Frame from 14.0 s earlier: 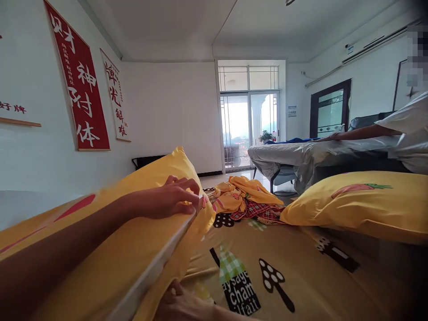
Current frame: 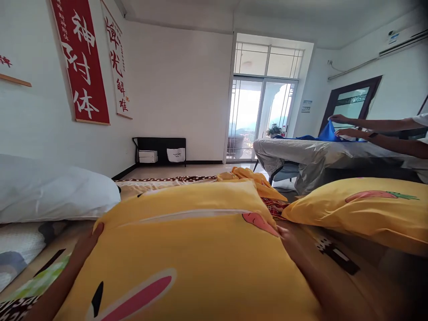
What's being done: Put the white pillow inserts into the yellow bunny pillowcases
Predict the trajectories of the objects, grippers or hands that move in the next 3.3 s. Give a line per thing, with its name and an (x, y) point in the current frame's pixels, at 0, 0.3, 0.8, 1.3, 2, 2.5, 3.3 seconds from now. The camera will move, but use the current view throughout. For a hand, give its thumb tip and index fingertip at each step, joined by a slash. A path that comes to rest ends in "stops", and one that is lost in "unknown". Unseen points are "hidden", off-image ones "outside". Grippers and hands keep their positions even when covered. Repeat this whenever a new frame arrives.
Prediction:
yellow bunny pillowcase: (187, 254) (188, 264) (188, 263) (188, 266) (192, 262) (190, 276) (189, 284)
white pillow insert: (187, 216) (191, 225) (189, 227) (190, 226) (194, 206) (190, 236) hidden
left hand: (103, 224)/(105, 236) (115, 232)/(117, 229) (145, 235)/(143, 234) (144, 232)/(145, 236) (130, 191)/(112, 210) (135, 241)/(127, 254) (100, 258)/(105, 255)
right hand: (265, 231)/(261, 233) (271, 240)/(270, 243) (230, 230)/(241, 238) (235, 217)/(233, 221) (249, 203)/(254, 214) (243, 226)/(253, 242) (156, 276)/(155, 254)

